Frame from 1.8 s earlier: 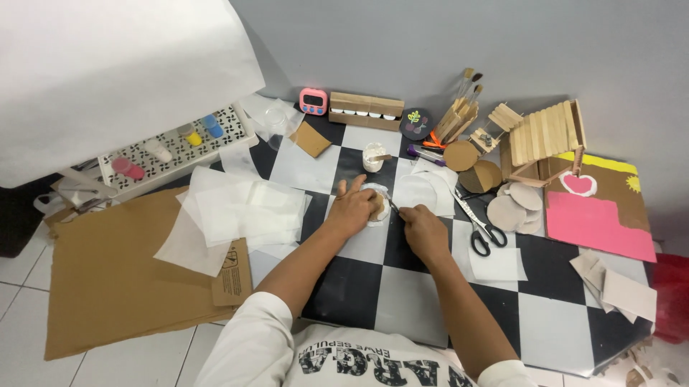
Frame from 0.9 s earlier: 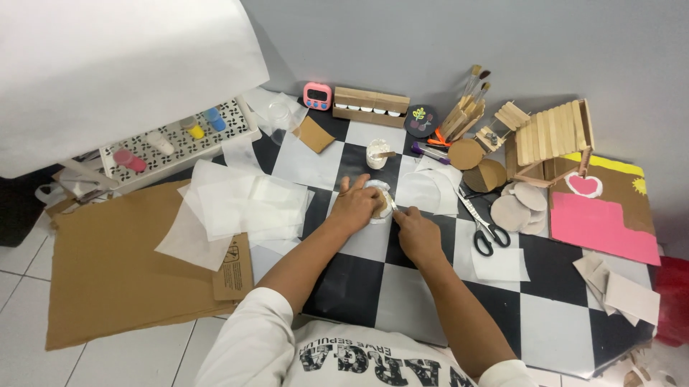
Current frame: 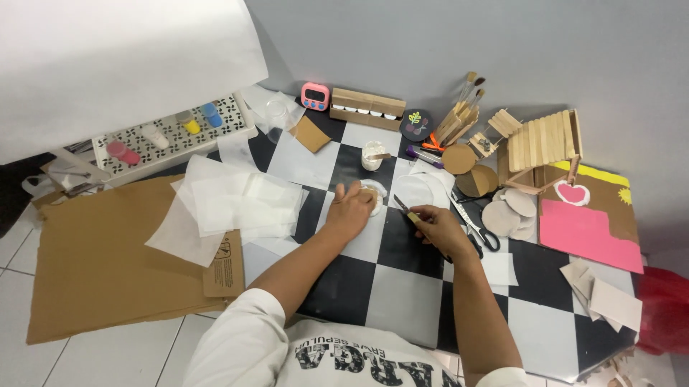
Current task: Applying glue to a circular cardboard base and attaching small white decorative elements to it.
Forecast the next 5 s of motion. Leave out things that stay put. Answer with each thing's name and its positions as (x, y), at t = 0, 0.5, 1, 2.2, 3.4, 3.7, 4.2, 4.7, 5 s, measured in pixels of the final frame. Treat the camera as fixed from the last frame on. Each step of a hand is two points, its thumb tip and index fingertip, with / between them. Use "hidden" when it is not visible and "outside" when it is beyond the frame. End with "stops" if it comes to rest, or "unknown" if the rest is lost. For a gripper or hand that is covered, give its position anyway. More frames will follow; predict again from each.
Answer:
craft knife with tan handle: (415, 218) (395, 222) (387, 223) (391, 218) (402, 221) (404, 225) (389, 212) (404, 215) (395, 218)
right hand: (417, 225)/(412, 211) (400, 230)/(394, 211) (391, 234)/(384, 216) (393, 226)/(388, 208) (400, 222)/(399, 206) (402, 224)/(398, 210) (396, 229)/(388, 216) (414, 227)/(401, 213) (410, 238)/(399, 225)

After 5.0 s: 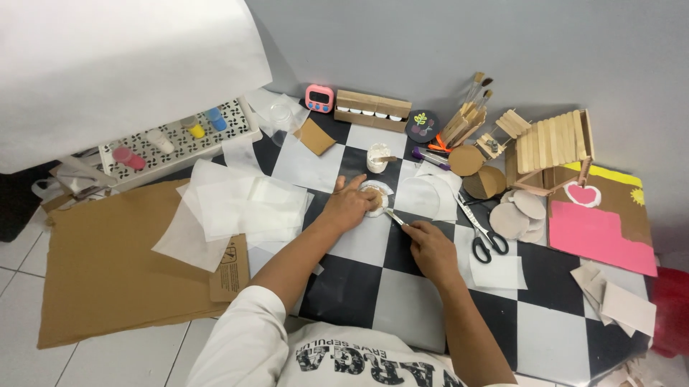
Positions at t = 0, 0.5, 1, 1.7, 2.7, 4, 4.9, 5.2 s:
craft knife with tan handle: (399, 221) (396, 221) (391, 221) (395, 221) (412, 226) (390, 210) (409, 211) (397, 220)
right hand: (415, 242)/(404, 229) (411, 239)/(397, 227) (406, 237)/(394, 229) (411, 238)/(398, 227) (416, 229)/(409, 216) (400, 230)/(392, 217) (420, 227)/(410, 217) (412, 237)/(400, 227)

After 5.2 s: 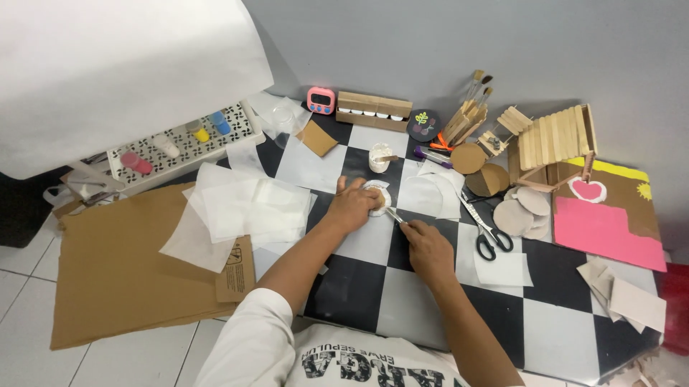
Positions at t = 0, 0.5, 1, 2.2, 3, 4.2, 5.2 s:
craft knife with tan handle: (399, 219) (401, 220) hidden hidden hidden (460, 236) (460, 236)
wooden glue applicator stick: (388, 159) (388, 159) (388, 159) (399, 199) (397, 198) (396, 204) (398, 206)
left hand: (369, 204)/(380, 207) (369, 205)/(379, 207) (370, 194)/(375, 185) (375, 208)/(379, 211) stops
right hand: (415, 236)/(403, 226) (415, 232)/(403, 222) (407, 186)/(416, 160) (409, 191)/(409, 191) (401, 194)/(401, 194) (406, 195)/(407, 197) (411, 192)/(412, 190)

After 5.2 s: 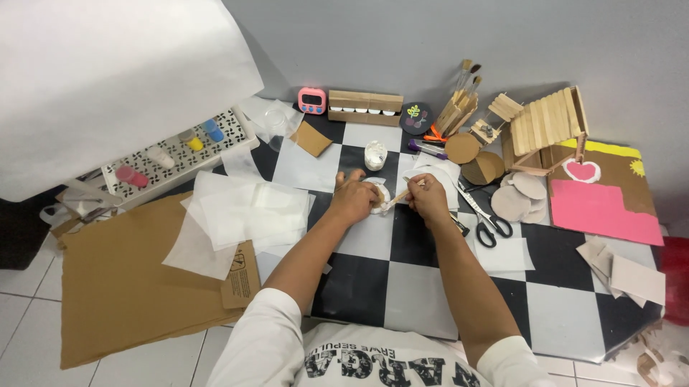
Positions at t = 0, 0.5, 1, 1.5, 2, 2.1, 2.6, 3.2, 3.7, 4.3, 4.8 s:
craft knife with tan handle: (459, 225) (459, 225) (459, 225) (459, 225) (459, 225) (459, 225) hidden hidden hidden hidden (433, 192)
wooden glue applicator stick: (397, 199) (399, 199) (400, 196) (399, 194) (398, 190) (397, 191) (400, 193) (400, 195) (394, 194) (397, 137) (383, 160)
right hand: (409, 184)/(410, 182) (409, 188)/(411, 185) (415, 185)/(416, 182) (411, 178)/(410, 180) (410, 174)/(407, 175) (409, 173)/(406, 174) (411, 175)/(408, 174) (408, 176)/(406, 178) (402, 178)/(399, 179) (413, 124)/(414, 122) (435, 189)/(440, 175)

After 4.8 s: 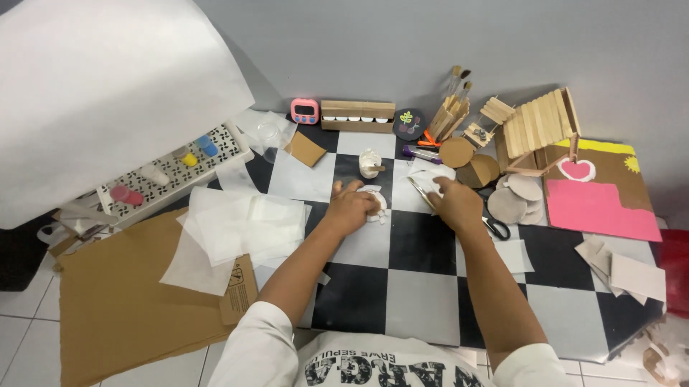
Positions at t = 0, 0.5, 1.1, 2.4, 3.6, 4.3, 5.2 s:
craft knife with tan handle: (428, 199) (429, 212) (419, 229) (404, 216) (404, 206) stops
left hand: (369, 208)/(377, 210) (365, 213)/(375, 207) (367, 215)/(371, 195) (379, 215)/(382, 209) (378, 216)/(386, 203) stops
right hand: (431, 195)/(435, 181) (434, 225)/(429, 210) (428, 241)/(422, 221) (416, 237)/(408, 218) (417, 220)/(406, 205) (422, 221)/(406, 208) (416, 215)/(403, 204)

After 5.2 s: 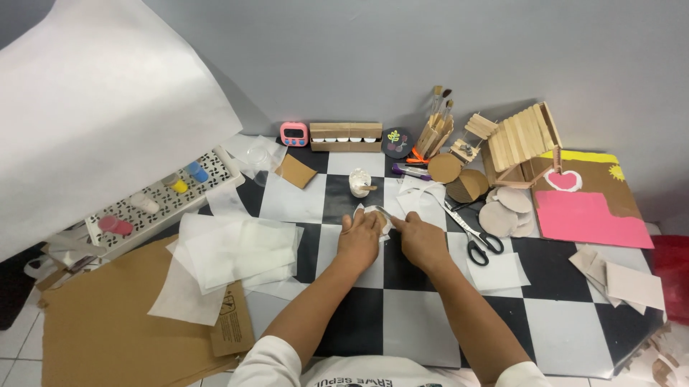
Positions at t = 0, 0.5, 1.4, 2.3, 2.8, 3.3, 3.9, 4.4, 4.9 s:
craft knife with tan handle: (392, 219) (390, 222) (389, 221) (418, 226) (408, 228) (413, 225) (398, 240) (382, 240) (379, 233)
cardboard disc with white paper rim: (377, 220) (376, 220) (376, 219) (375, 218) (371, 224) (362, 216) (358, 226) stops
left hand: (371, 235)/(377, 220) (372, 234)/(377, 220) (372, 233)/(378, 220) (390, 228)/(375, 214) (371, 232)/(370, 223) (372, 231)/(371, 226) (368, 244)/(363, 229) (366, 240)/(365, 230) (362, 240)/(364, 229)
right hand: (407, 231)/(394, 221) (405, 236)/(393, 224) (407, 239)/(392, 225) (429, 241)/(421, 224) (414, 237)/(404, 221) (421, 233)/(413, 220) (407, 248)/(398, 237) (389, 256)/(380, 237) (390, 251)/(381, 231)

